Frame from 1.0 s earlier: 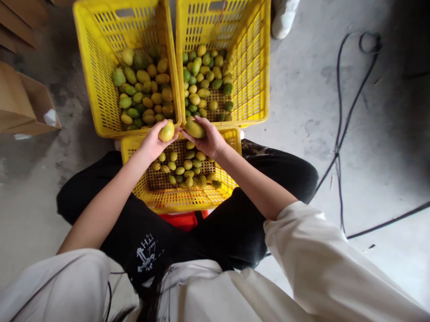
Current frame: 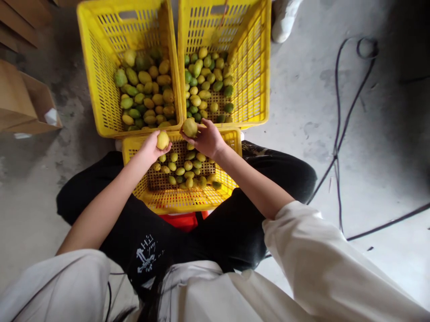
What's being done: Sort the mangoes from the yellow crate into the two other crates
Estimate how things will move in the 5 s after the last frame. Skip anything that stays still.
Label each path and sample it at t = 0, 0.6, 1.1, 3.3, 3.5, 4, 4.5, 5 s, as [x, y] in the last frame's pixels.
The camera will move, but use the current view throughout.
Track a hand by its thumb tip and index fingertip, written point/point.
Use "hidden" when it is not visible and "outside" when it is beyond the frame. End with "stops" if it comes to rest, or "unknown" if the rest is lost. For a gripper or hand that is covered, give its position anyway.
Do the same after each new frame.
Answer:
yellow mango: [163, 140] [203, 99] [211, 113] [211, 113] [211, 113] hidden hidden hidden
ridged yellow-green mango: hidden hidden hidden [158, 165] [161, 163] [174, 130] [173, 127] [165, 127]
olive-green mango: hidden hidden hidden [169, 171] [171, 168] [203, 133] [194, 125] [199, 124]
left hand: [165, 123]/[166, 128] [178, 98]/[191, 101] [179, 143]/[178, 145] [155, 168]/[154, 165] [165, 152]/[167, 153] [173, 115]/[179, 116] [173, 102]/[175, 114] [162, 101]/[169, 113]
right hand: [195, 108]/[189, 117] [207, 130]/[208, 134] [203, 145]/[206, 146] [167, 176]/[164, 168] [158, 172]/[157, 156] [193, 115]/[196, 118] [191, 109]/[184, 118] [196, 104]/[188, 120]

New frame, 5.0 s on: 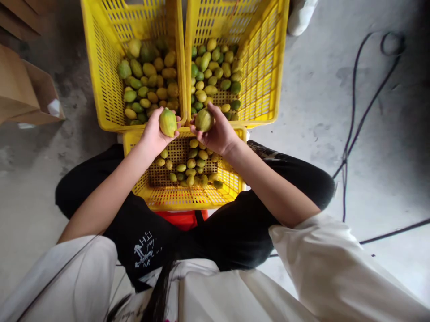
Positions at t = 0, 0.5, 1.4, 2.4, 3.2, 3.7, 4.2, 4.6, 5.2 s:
left hand: [165, 94]/[173, 108] [172, 111]/[166, 117] [161, 99]/[171, 113] [174, 108]/[169, 113] [160, 98]/[170, 112] [167, 101]/[168, 115] [171, 106]/[168, 111] [168, 111]/[165, 115] [161, 112]/[170, 115]
right hand: [201, 99]/[193, 116] [202, 106]/[197, 109] [209, 102]/[202, 114] [202, 108]/[206, 110] [203, 100]/[206, 114] [206, 102]/[205, 115] [203, 97]/[205, 113] [200, 107]/[204, 112] [202, 99]/[204, 113]

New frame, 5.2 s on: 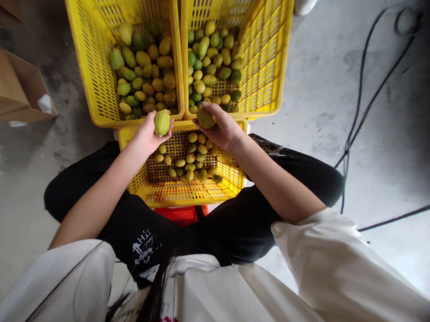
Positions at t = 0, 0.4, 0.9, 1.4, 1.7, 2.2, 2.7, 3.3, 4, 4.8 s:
left hand: [156, 105]/[166, 108] [168, 98]/[165, 106] [159, 104]/[162, 109] [161, 104]/[159, 107] [163, 106]/[160, 108] [156, 108]/[163, 108] [164, 107]/[160, 112] [160, 103]/[165, 106] [160, 93]/[170, 111] [163, 111]/[156, 107]
right hand: [199, 89]/[201, 105] [207, 92]/[201, 105] [204, 93]/[199, 108] [204, 101]/[208, 105] [204, 95]/[204, 110] [205, 94]/[204, 105] [200, 86]/[203, 105] [201, 93]/[203, 107] [201, 93]/[203, 107] [203, 102]/[202, 102]

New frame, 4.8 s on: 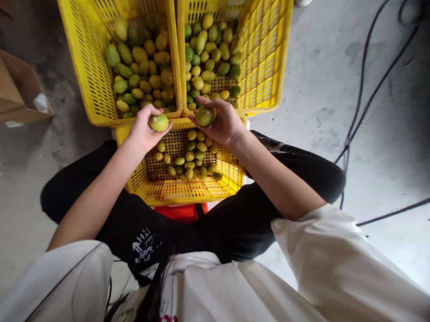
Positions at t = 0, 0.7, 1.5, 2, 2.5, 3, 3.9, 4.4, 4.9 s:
left hand: [159, 109]/[153, 105] [169, 104]/[164, 102] [166, 96]/[166, 109] [151, 88]/[161, 107] [168, 100]/[158, 111] [162, 101]/[159, 108] [163, 101]/[161, 109] [156, 90]/[162, 106] [161, 100]/[157, 105]
right hand: [200, 98]/[199, 99] [203, 91]/[198, 103] [198, 88]/[200, 104] [199, 90]/[197, 108] unknown

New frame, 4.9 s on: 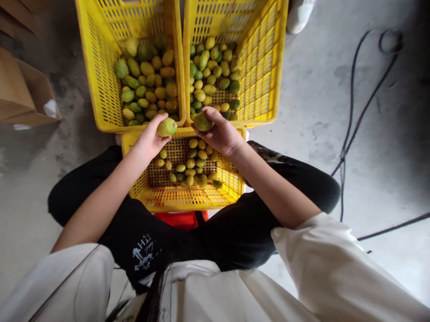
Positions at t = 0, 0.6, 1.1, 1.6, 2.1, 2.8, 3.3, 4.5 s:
left hand: [167, 110]/[164, 115] [163, 112]/[165, 114] [161, 106]/[164, 115] [171, 104]/[170, 116] [161, 110]/[169, 116] [171, 114]/[172, 114] [163, 113]/[170, 115] [176, 119]/[167, 123]
right hand: [200, 101]/[201, 107] [194, 106]/[198, 118] [200, 101]/[201, 115] [195, 107]/[201, 116] [201, 102]/[198, 120] [201, 106]/[205, 115] [208, 104]/[203, 108] [198, 104]/[198, 110]

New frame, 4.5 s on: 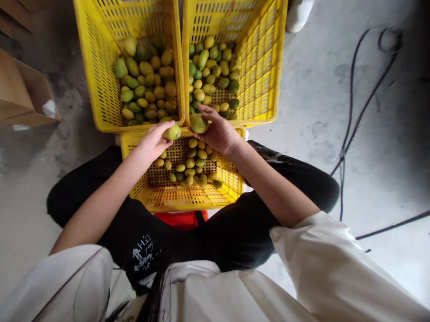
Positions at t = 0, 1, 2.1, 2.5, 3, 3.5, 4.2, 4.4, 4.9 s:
left hand: [176, 119]/[167, 123] [166, 107]/[167, 117] [178, 111]/[168, 120] [171, 107]/[173, 121] [173, 104]/[175, 116] [171, 111]/[169, 119] [170, 103]/[172, 119] [169, 108]/[170, 118] [178, 112]/[169, 113]
right hand: [197, 104]/[198, 110] [201, 102]/[199, 117] [196, 112]/[201, 116] [203, 110]/[200, 115] [204, 96]/[200, 113] [197, 104]/[201, 109] [198, 98]/[200, 113] [202, 95]/[200, 114] [194, 107]/[202, 110]

